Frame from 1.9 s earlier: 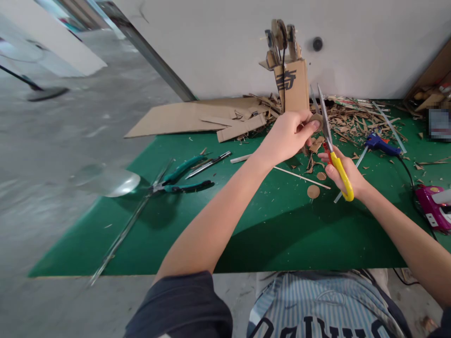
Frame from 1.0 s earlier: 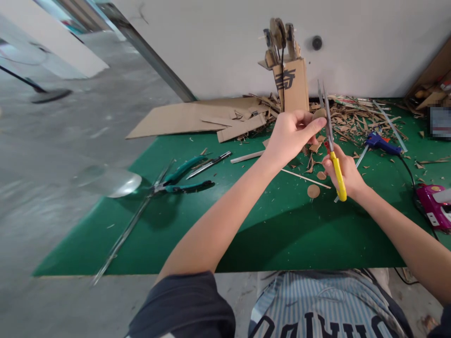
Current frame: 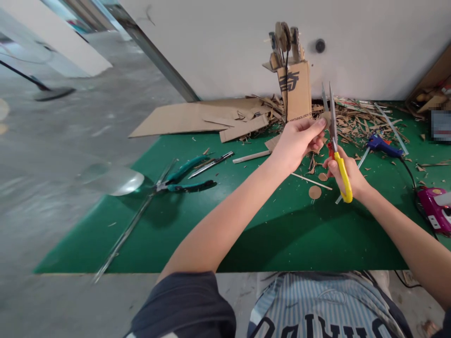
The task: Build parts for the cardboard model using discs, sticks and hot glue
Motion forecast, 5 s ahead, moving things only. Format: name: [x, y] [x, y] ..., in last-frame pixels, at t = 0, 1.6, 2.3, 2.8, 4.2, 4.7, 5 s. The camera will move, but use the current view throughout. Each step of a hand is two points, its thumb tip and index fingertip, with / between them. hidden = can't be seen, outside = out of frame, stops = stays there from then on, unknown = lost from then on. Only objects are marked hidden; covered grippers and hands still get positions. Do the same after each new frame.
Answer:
small cardboard disc: [325, 120] [320, 119] [319, 120] [316, 125] [310, 107] [315, 111] [314, 111]
left hand: [327, 119]/[323, 135] [322, 123]/[316, 137] [324, 118]/[318, 134] [323, 128]/[312, 138] [309, 116]/[308, 115] [317, 106]/[313, 107] [313, 108]/[310, 110]

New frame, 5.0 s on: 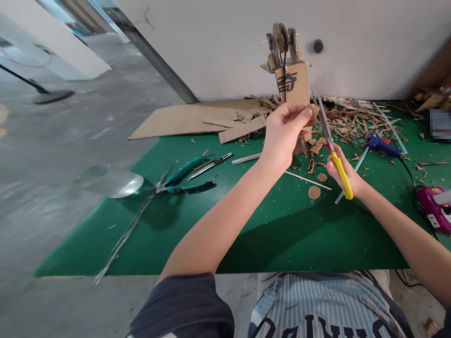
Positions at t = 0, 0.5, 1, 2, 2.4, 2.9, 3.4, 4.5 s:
small cardboard disc: [312, 112] [319, 117] [319, 119] [307, 116] [305, 112] [315, 114] [317, 118] [316, 119]
left hand: [311, 108]/[309, 111] [323, 115]/[318, 123] [324, 118]/[320, 125] [314, 116]/[311, 119] [314, 112]/[307, 105] [321, 113]/[314, 116] [325, 117]/[317, 122] [322, 118]/[315, 127]
right hand: [323, 163]/[321, 145] [325, 161]/[323, 144] [323, 160]/[323, 148] [323, 160]/[326, 156] [324, 164]/[326, 148] stops

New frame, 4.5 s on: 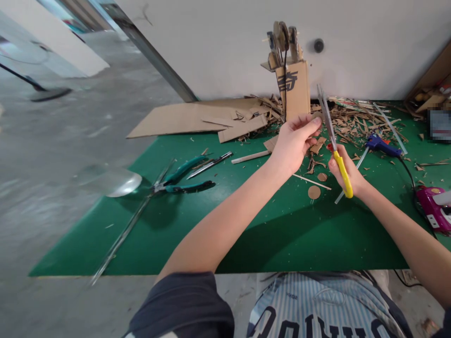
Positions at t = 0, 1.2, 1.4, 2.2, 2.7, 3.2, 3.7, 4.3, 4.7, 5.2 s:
left hand: [323, 118]/[316, 127] [320, 122]/[312, 128] [320, 113]/[315, 122] [322, 119]/[317, 125] [316, 122]/[313, 123] [313, 122]/[311, 123] [316, 120]/[314, 124] [314, 123]/[314, 127] [318, 122]/[318, 126] [318, 127]/[317, 129]

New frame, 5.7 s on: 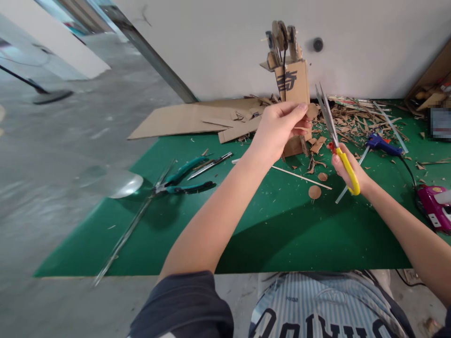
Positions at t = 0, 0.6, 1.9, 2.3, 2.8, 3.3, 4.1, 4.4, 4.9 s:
small cardboard disc: [311, 112] [317, 112] [315, 115] [314, 113] [318, 117] [315, 118] [317, 120] [315, 119] [311, 121]
left hand: [311, 105]/[310, 113] [316, 115]/[319, 112] [316, 117]/[315, 118] [317, 115]/[316, 122] [321, 120]/[315, 129] [319, 118]/[315, 126] [319, 119]/[317, 131] [318, 120]/[313, 131] [314, 126]/[309, 130]
right hand: [329, 156]/[326, 150] [328, 158]/[326, 152] [327, 161]/[324, 150] [326, 161]/[325, 150] [326, 158]/[326, 153] [324, 158]/[329, 156] [329, 159]/[323, 154] [327, 161]/[324, 156] [327, 162]/[327, 160]

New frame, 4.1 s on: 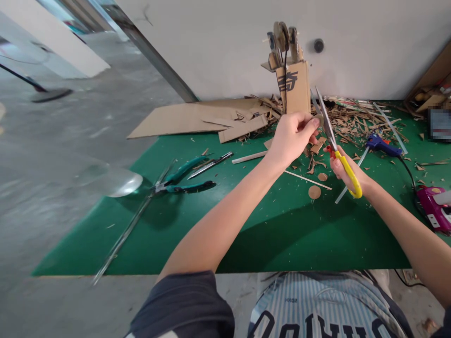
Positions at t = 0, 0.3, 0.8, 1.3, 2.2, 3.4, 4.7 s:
left hand: [320, 120]/[317, 132] [318, 121]/[313, 132] [314, 126]/[309, 131] [320, 120]/[317, 129] [316, 125]/[313, 129] [314, 119]/[309, 117] [312, 120]/[312, 120]

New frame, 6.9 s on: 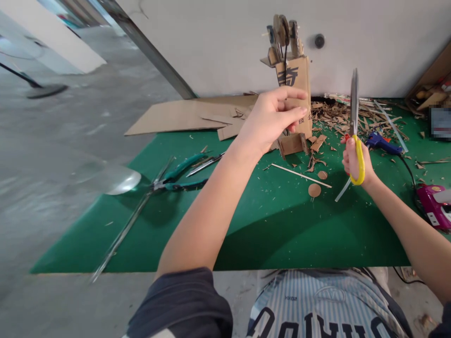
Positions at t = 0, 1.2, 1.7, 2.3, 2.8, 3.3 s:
yellow and red handled scissors: [354, 137] [356, 137] [350, 136] [342, 135] [333, 142] [336, 140]
small cardboard disc: [302, 105] [305, 181] [305, 183] [306, 182] [315, 189] [314, 186]
left hand: [306, 111]/[309, 102] [310, 183]/[309, 182] [307, 188]/[309, 183] [308, 185]/[310, 179] [315, 195]/[315, 190] [314, 193]/[316, 187]
right hand: [351, 133]/[343, 145] [344, 140]/[340, 142] [336, 141]/[340, 139] [330, 142]/[341, 133] [331, 142]/[330, 140] [314, 163]/[311, 166]

